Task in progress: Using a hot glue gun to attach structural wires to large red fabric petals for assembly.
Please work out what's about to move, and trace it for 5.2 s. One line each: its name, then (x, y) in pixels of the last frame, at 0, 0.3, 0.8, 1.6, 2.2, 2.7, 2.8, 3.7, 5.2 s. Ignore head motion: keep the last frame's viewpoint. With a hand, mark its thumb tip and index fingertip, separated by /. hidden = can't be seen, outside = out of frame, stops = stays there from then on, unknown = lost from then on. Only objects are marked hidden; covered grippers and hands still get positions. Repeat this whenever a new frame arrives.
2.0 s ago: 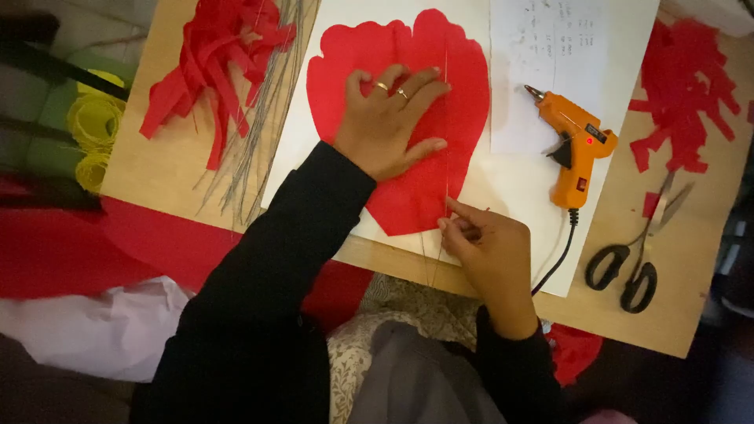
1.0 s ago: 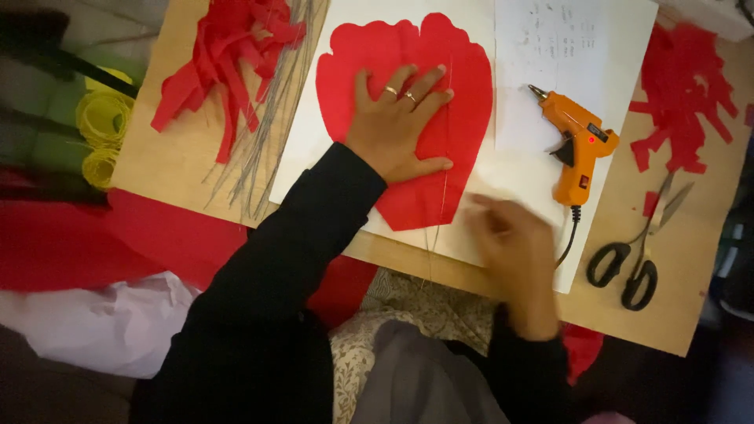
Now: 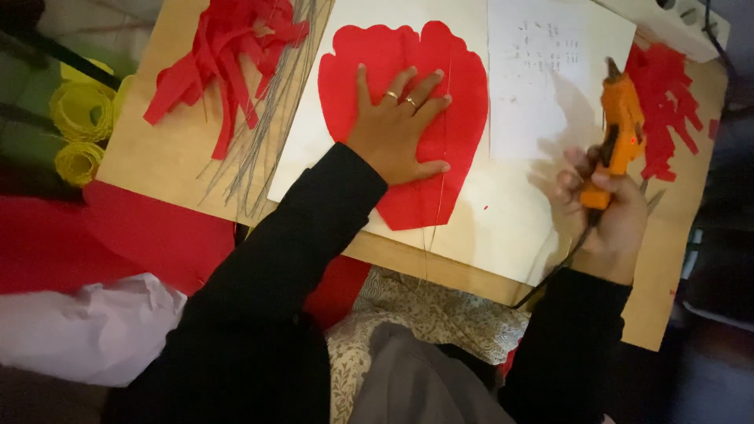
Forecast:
orange hot glue gun: (622, 127) (544, 75) (501, 69) (494, 72) (493, 71) (498, 74) (499, 75) (500, 79) (576, 100)
right hand: (595, 182)/(595, 156) (518, 114)/(521, 82) (502, 75)/(481, 96) (497, 78)/(476, 99) (492, 77)/(476, 100) (495, 78)/(486, 103) (497, 79)/(478, 104) (494, 86)/(481, 106) (585, 97)/(615, 138)

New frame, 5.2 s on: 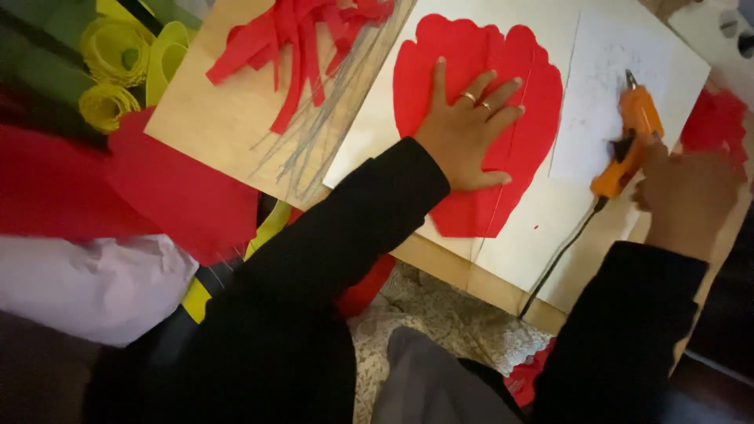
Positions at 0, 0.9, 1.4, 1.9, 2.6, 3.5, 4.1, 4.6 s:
narrow red fabric strip: hidden hidden hidden hidden (573, 141) (545, 160) (538, 152) (537, 148)
left hand: (508, 183)/(520, 109) (513, 155)/(523, 105) (437, 66)/(509, 69) (472, 154)/(497, 112) (516, 180)/(524, 108) (512, 184)/(528, 106) (513, 185)/(527, 106) (513, 187)/(524, 110)
right hand: (652, 132)/(672, 178) (359, 11)/(361, 11) (405, 8)/(377, 3) outside (573, 131)/(564, 136) (543, 105)/(543, 87) (554, 79)/(548, 85) (553, 57)/(545, 59)

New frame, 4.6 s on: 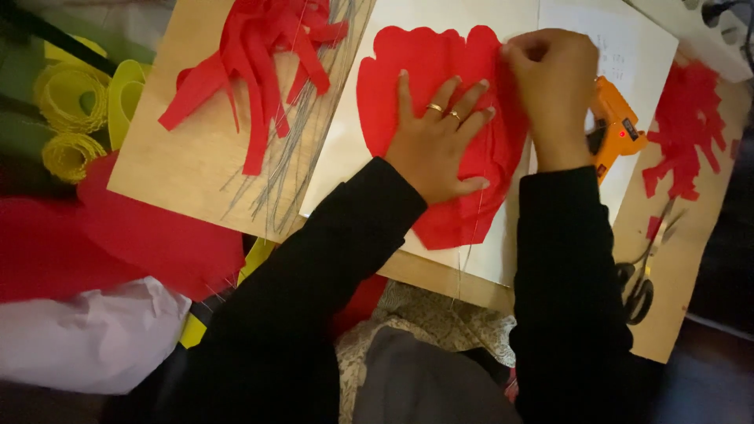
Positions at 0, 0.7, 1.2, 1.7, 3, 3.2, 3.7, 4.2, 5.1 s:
right hand: (512, 48)/(505, 50) (503, 74)/(505, 71) (533, 78)/(510, 56) (501, 65)/(507, 67) (509, 74)/(505, 68) (514, 76)/(501, 69) (506, 75)/(505, 64) (500, 69)/(503, 76) (514, 68)/(506, 48)

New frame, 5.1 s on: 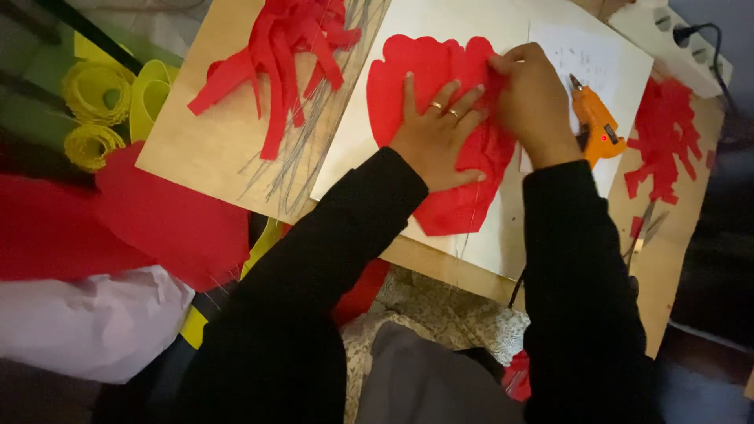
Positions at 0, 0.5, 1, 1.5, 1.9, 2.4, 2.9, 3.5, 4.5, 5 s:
orange hot glue gun: (595, 131) (595, 131) (595, 131) (595, 131) (595, 131) (595, 131) (593, 133) (614, 130) (646, 152) (601, 108)
narrow red fabric strip: (491, 147) (497, 170) (511, 174) (540, 120) outside (524, 40) stops
left hand: (488, 176)/(483, 112) (496, 111)/(505, 77) (496, 62)/(509, 61) (473, 82)/(502, 58) (467, 83)/(502, 56) (471, 85)/(499, 63) (490, 117)/(502, 64) (492, 121)/(503, 60) (491, 120)/(504, 62) (488, 126)/(502, 59)
right hand: (504, 80)/(497, 63) (558, 201)/(564, 186) (524, 195)/(522, 182) (560, 118)/(545, 112) outside/(597, 14) (639, 65)/(633, 108) (577, 148)/(592, 168) (604, 168)/(598, 175) (615, 158)/(611, 164) (576, 146)/(566, 127)

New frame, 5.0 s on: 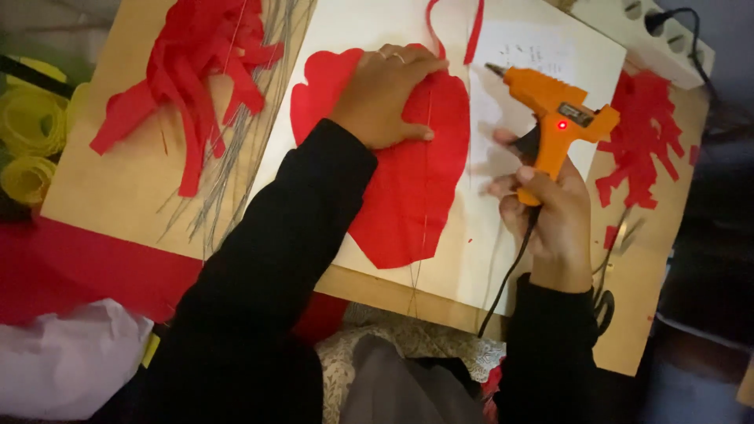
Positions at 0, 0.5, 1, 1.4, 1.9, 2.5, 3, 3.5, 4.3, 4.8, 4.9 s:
orange hot glue gun: (557, 115) (493, 122) (485, 125) (481, 126) (483, 131) (485, 131) (485, 132) (483, 133) (482, 136) (490, 139) (490, 140)
right hand: (521, 167)/(515, 143) (487, 139)/(466, 131) (480, 146)/(456, 148) (475, 146)/(452, 149) (474, 152)/(454, 155) (476, 150)/(458, 157) (476, 151)/(456, 161) (474, 153)/(456, 161) (471, 155)/(457, 166) (478, 159)/(462, 168) (480, 160)/(463, 170)

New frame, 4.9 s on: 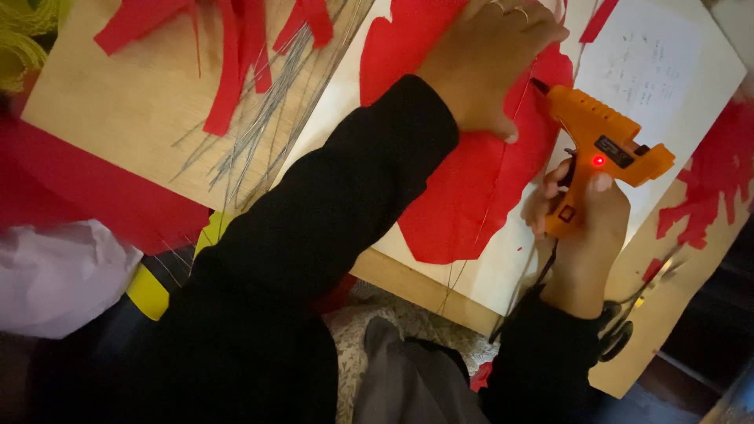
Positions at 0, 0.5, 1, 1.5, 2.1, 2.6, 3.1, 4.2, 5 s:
right hand: (599, 175)/(555, 176) (597, 176)/(553, 178) (595, 172)/(554, 178) (597, 175)/(556, 179) (596, 175)/(556, 180) (595, 174)/(556, 185) (593, 176)/(551, 186) (595, 179)/(555, 195) (596, 181)/(556, 194)

